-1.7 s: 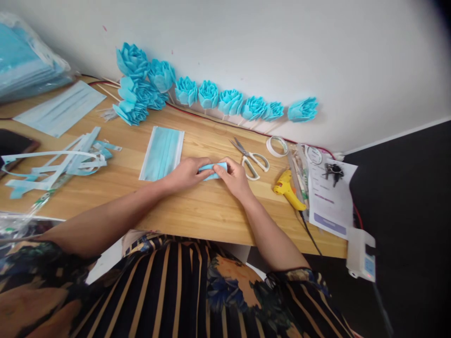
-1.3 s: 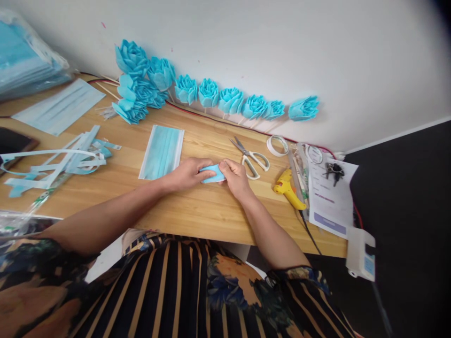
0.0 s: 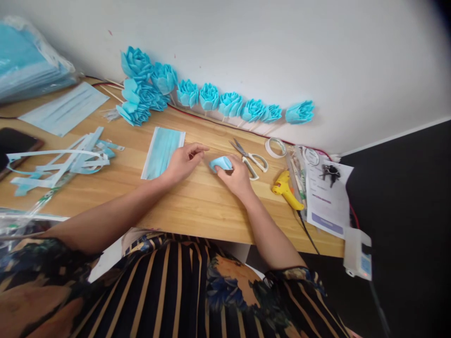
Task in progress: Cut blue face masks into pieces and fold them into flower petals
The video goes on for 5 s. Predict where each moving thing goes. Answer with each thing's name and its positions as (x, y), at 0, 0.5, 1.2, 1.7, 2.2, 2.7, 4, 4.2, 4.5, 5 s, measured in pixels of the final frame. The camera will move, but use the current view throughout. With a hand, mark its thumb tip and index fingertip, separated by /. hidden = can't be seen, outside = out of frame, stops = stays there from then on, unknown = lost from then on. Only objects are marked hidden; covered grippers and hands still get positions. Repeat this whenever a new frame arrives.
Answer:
left hand: (203, 153)/(209, 150) (216, 167)/(215, 161) (212, 165)/(213, 160) (210, 163)/(209, 162) (212, 166)/(214, 163) (211, 166)/(211, 163) (211, 165)/(213, 170) (211, 164)/(213, 169) (212, 167)/(215, 173) (214, 168)/(219, 163)

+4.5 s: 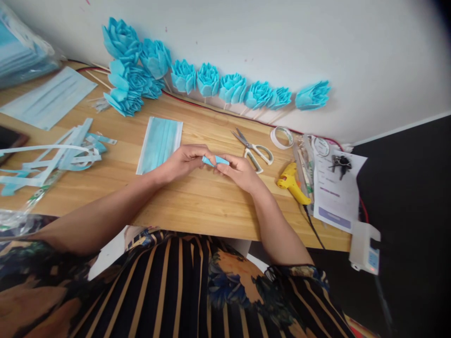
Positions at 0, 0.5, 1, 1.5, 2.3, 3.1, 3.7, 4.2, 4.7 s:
left hand: (211, 161)/(215, 167) (213, 162)/(219, 156) (211, 166)/(208, 166) (210, 161)/(210, 160) (213, 161)/(210, 161) (215, 159)/(212, 157) (216, 160)/(203, 168) (213, 157)/(206, 163) (215, 159)/(202, 166)
right hand: (216, 165)/(212, 165) (215, 163)/(215, 164) (215, 162)/(216, 167) (213, 163)/(215, 159) (212, 165)/(212, 168) (212, 163)/(215, 166) (208, 166)/(213, 171) (209, 165)/(210, 150) (208, 165)/(212, 167)

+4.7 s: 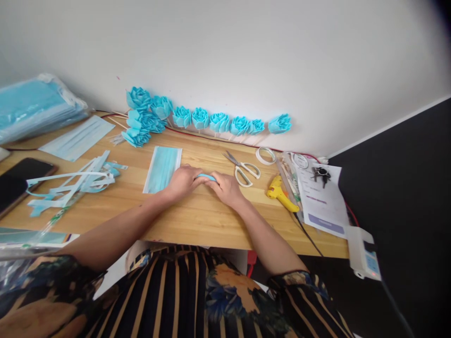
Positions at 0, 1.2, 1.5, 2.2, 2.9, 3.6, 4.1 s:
folded blue and white mask piece: (206, 177) (208, 177) (208, 176) (206, 173) (206, 178) (206, 163) (210, 176)
left hand: (209, 176)/(200, 183) (203, 177)/(206, 176) (205, 177)/(207, 175) (205, 174)/(206, 171) (204, 178)/(208, 177) (202, 163)/(210, 163) (207, 169)/(209, 180)
right hand: (204, 181)/(208, 184) (207, 181)/(208, 179) (208, 179)/(211, 183) (207, 179)/(205, 169) (206, 180)/(205, 179) (227, 164)/(217, 154) (218, 168)/(213, 163)

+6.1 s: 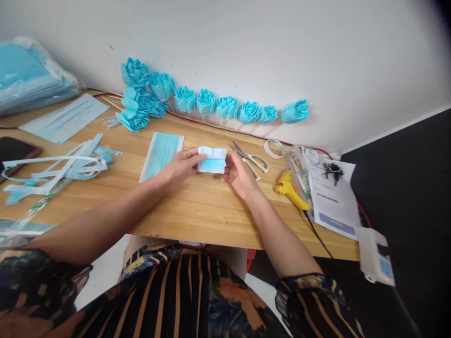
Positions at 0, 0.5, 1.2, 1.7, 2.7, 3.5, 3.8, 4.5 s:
folded blue and white mask piece: (212, 161) (211, 159) (216, 165) (216, 163) (215, 170) (207, 161) stops
left hand: (209, 155)/(214, 155) (207, 152)/(212, 154) (212, 158)/(217, 159) (219, 177)/(215, 144) (210, 169)/(214, 148) (210, 159)/(209, 157) (214, 160)/(212, 159) (215, 162)/(214, 158)
right hand: (232, 150)/(218, 157) (224, 162)/(218, 152) (220, 161)/(217, 160) (220, 160)/(218, 158) (218, 166)/(222, 142) (221, 163)/(221, 164) (220, 162)/(220, 159) (223, 161)/(225, 167)

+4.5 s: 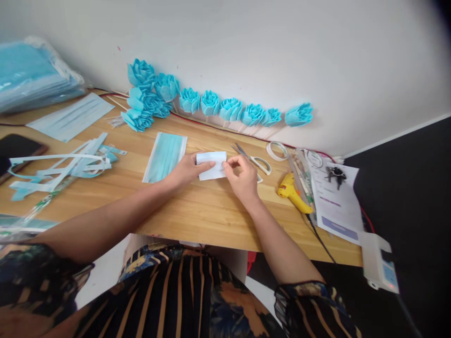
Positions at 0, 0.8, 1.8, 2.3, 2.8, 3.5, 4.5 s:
folded blue and white mask piece: (211, 165) (217, 164) (210, 167) (211, 164) (212, 164) (216, 154) (216, 164)
left hand: (219, 163)/(217, 159) (216, 160)/(214, 160) (198, 164)/(209, 166) (206, 169)/(202, 168) (206, 161)/(197, 168) (209, 153)/(205, 148) (216, 168)/(212, 173)
right hand: (226, 163)/(228, 168) (221, 164)/(219, 163) (214, 171)/(208, 172) (214, 171)/(212, 170) (215, 163)/(215, 160) (218, 157)/(224, 159) (221, 161)/(221, 157)

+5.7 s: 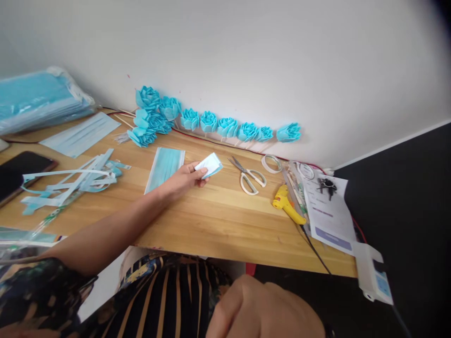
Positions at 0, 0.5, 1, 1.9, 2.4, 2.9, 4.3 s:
folded blue and white mask piece: (209, 166) (210, 169) (210, 170) (210, 176) (212, 180) stops
left hand: (210, 169)/(206, 173) (210, 174)/(209, 174) (211, 176)/(211, 175) (213, 178)/(207, 182) (213, 180)/(206, 185) (213, 173)/(207, 181) (212, 173)/(212, 182)

